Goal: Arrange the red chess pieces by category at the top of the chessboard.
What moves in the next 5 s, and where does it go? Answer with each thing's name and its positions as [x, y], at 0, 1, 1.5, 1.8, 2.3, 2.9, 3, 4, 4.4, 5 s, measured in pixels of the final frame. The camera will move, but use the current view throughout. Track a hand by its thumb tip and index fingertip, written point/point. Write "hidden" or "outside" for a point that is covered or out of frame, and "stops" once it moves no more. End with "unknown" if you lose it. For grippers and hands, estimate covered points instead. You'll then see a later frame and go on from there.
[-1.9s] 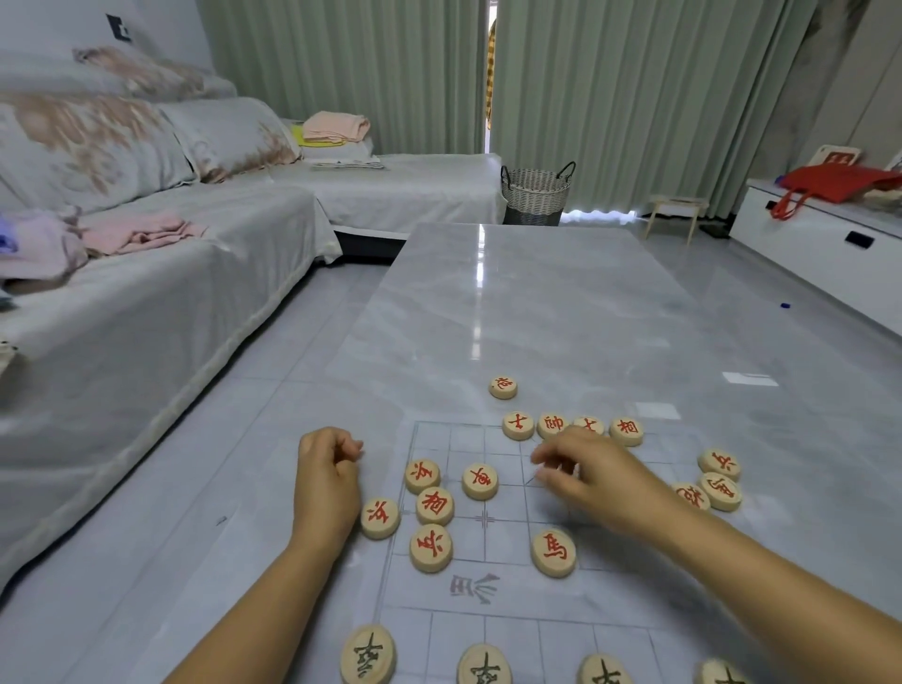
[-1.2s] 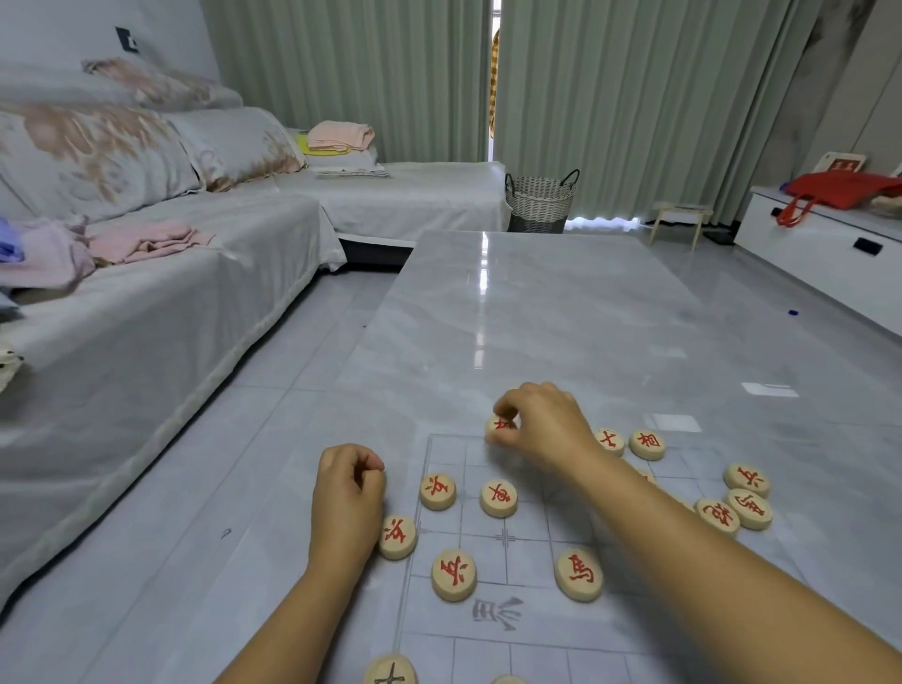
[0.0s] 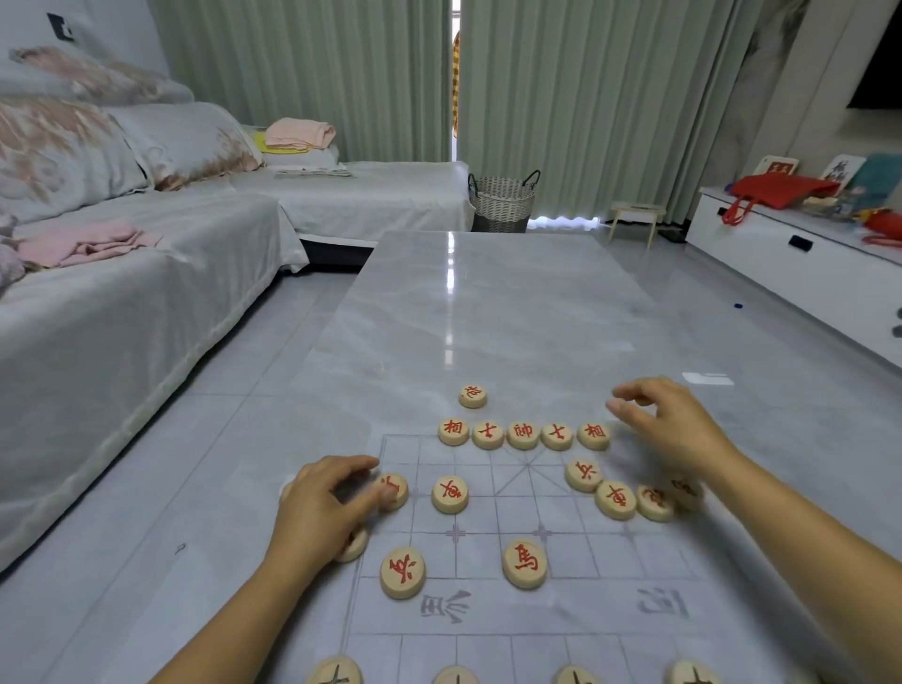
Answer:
red horse chess piece (馬): [685, 489] [724, 520] [643, 427] [635, 436] stops
left hand: [392, 483]/[381, 454] [392, 494]/[379, 466] [393, 492]/[382, 467] [394, 491]/[380, 467] [392, 492]/[379, 468] [392, 494]/[381, 466] [389, 492]/[380, 461] [398, 494]/[383, 463] [459, 506]/[469, 458] [458, 519]/[459, 483]
right hand: [606, 402]/[608, 394] [704, 522]/[713, 493] [633, 428]/[627, 398] [630, 446]/[630, 403] [619, 440]/[623, 419] [693, 448]/[690, 437] [670, 472]/[679, 447] [679, 467]/[681, 457] [685, 469]/[683, 467] [687, 466]/[680, 462]

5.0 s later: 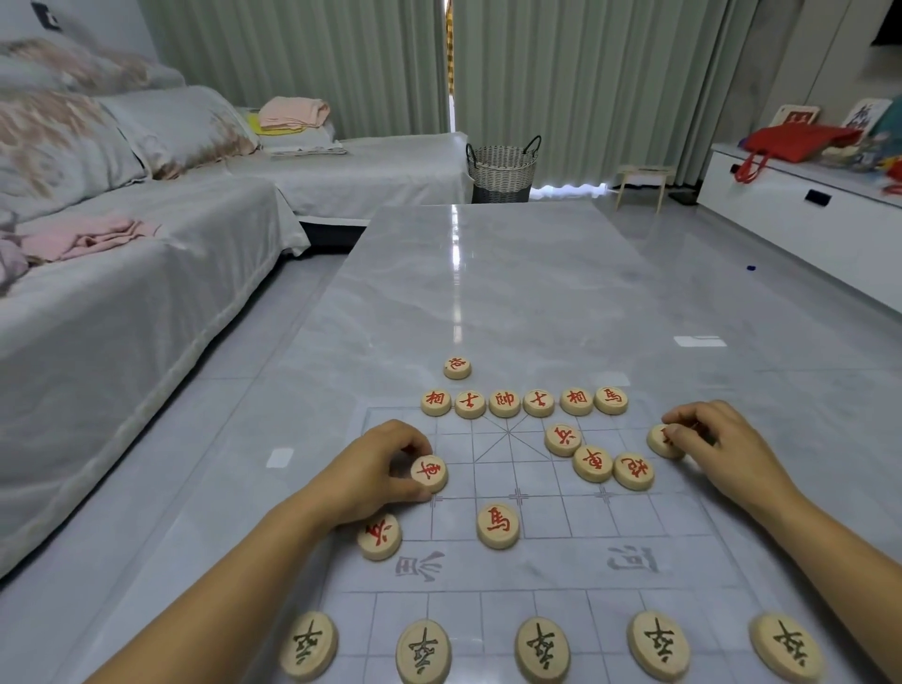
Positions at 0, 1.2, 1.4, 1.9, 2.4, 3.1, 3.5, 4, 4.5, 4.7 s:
red horse chess piece (馬): [498, 525] [498, 525] [498, 525] [493, 517] [488, 514] [400, 407] stops
red chariot chess piece (車): [428, 472] [678, 379] [658, 397] [653, 397] stops
left hand: [435, 485]/[436, 451] [562, 486]/[549, 436] [518, 558]/[510, 483] [515, 533]/[508, 480] [502, 531]/[502, 471] [404, 415]/[402, 383] [401, 414]/[396, 386] [350, 416]/[347, 399] [349, 530]/[350, 487] [368, 543]/[360, 490]
right hand: [666, 427]/[660, 424] [674, 371]/[681, 370] [660, 386]/[660, 389] [640, 407]/[644, 382] [639, 409]/[638, 380] [648, 395]/[651, 380] [643, 398]/[647, 383] [644, 394]/[649, 380] [651, 390]/[653, 383] [656, 387]/[652, 381]

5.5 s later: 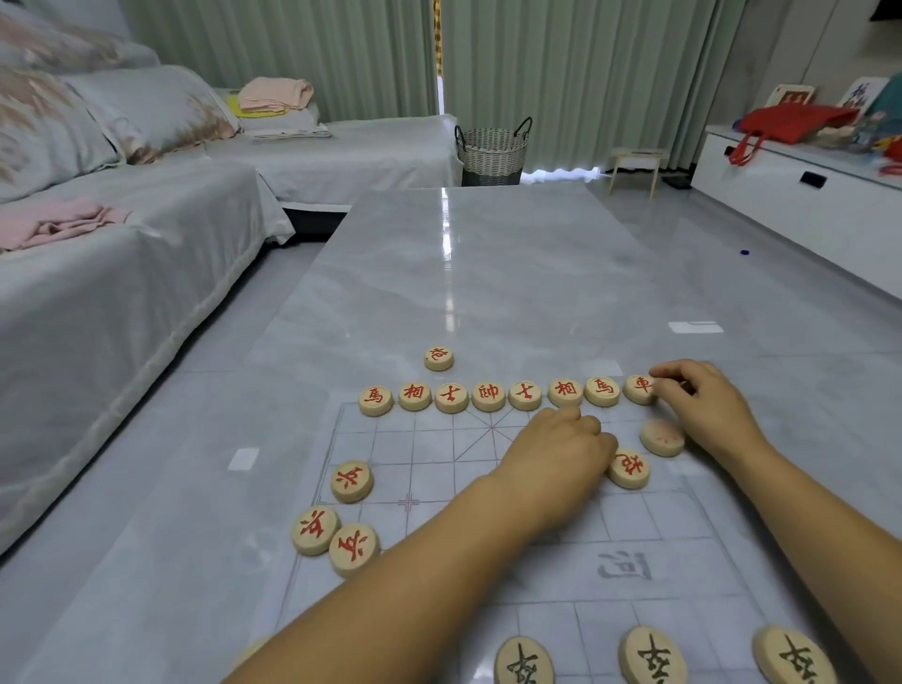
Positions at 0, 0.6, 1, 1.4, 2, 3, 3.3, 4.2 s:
red chariot chess piece (車): [432, 428] [329, 406] stops
red cannon chess piece (炮): [438, 358] [438, 358] [438, 358] [438, 358] [447, 358] [328, 483] stops
red soldier chess piece (兵): [662, 437] [662, 437] [662, 437] [662, 437] [662, 437] [632, 520] [616, 538] [616, 538]
left hand: [584, 445]/[589, 444] [352, 403]/[322, 387] [339, 409]/[331, 384] [345, 409]/[333, 377] [433, 356]/[455, 340] [343, 480]/[344, 460] [345, 489]/[355, 469] [342, 499]/[347, 461]
right hand: [656, 378]/[648, 371] [652, 379]/[647, 370] [653, 380]/[648, 371] [654, 379]/[648, 370] [655, 377]/[648, 369] [635, 490]/[622, 473] [554, 444]/[562, 391] [600, 468]/[600, 439]

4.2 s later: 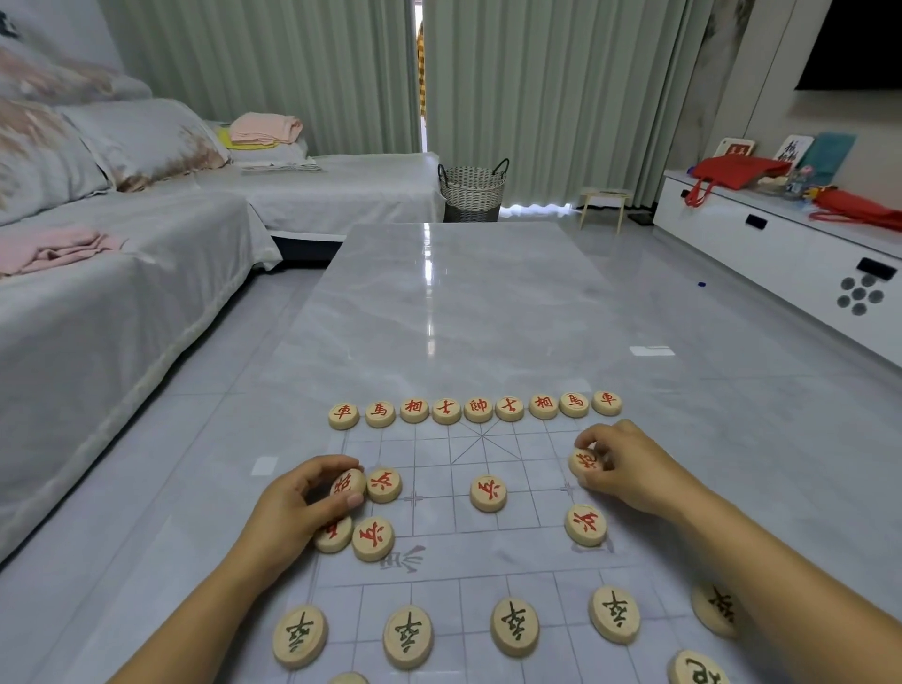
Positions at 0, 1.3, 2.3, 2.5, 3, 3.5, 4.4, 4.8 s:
red cannon chess piece (炮): [347, 487] [379, 477] [378, 462] stops
red soldier chess piece (兵): [586, 525] [586, 525] [586, 525] [586, 525] [587, 521] [645, 478] stops
red soldier chess piece (兵): [488, 492] [488, 492] [488, 492] [488, 492] [488, 492] [488, 492] [527, 485] [568, 480]
left hand: [358, 494]/[361, 463] [399, 483]/[385, 454] [375, 466]/[365, 429] [322, 477]/[320, 464] [293, 472]/[306, 481] [293, 473]/[309, 479] [540, 492]/[526, 452] [582, 497]/[562, 448]
right hand: [573, 466]/[572, 443] [583, 452]/[588, 434] [583, 456]/[590, 433] [600, 437]/[603, 424] [569, 536]/[593, 514] [644, 499]/[645, 458] stops

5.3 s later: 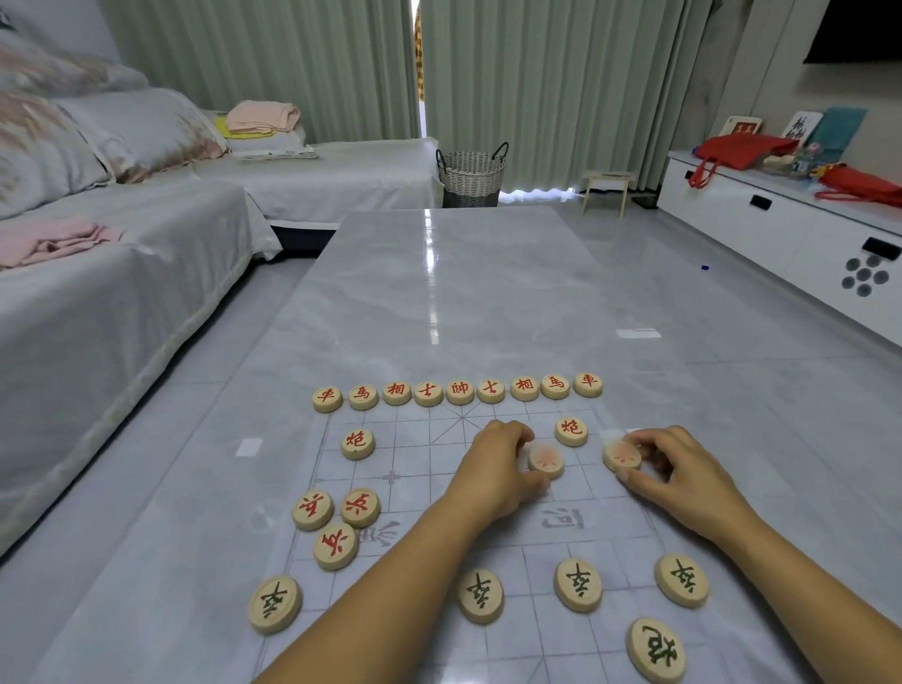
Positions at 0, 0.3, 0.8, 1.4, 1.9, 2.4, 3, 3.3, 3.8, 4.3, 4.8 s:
red soldier chess piece (兵): [361, 506] [361, 506] [351, 506] [469, 469] stops
red soldier chess piece (兵): [313, 509] [313, 509] [313, 509] [293, 496] [296, 498] [295, 499] [298, 499] [305, 485] [307, 477] [308, 475] [313, 472]
red soldier chess piece (兵): [335, 546] [335, 546] [327, 529] [316, 517] [318, 518] [327, 513] [384, 473] stops
left hand: [547, 469]/[532, 423] [358, 473]/[355, 448] [352, 531]/[333, 476] [335, 519]/[317, 470] [326, 537]/[329, 479] [312, 519]/[319, 477] [309, 507]/[300, 469] [312, 488]/[305, 447] [327, 477]/[309, 456] [320, 468]/[306, 449] [320, 473]/[307, 448]
right hand: [615, 468]/[621, 438] [636, 449]/[638, 425] [341, 501]/[340, 458] [459, 464]/[455, 437] [457, 464]/[453, 430] [312, 519]/[329, 475] [373, 473]/[390, 443] stops

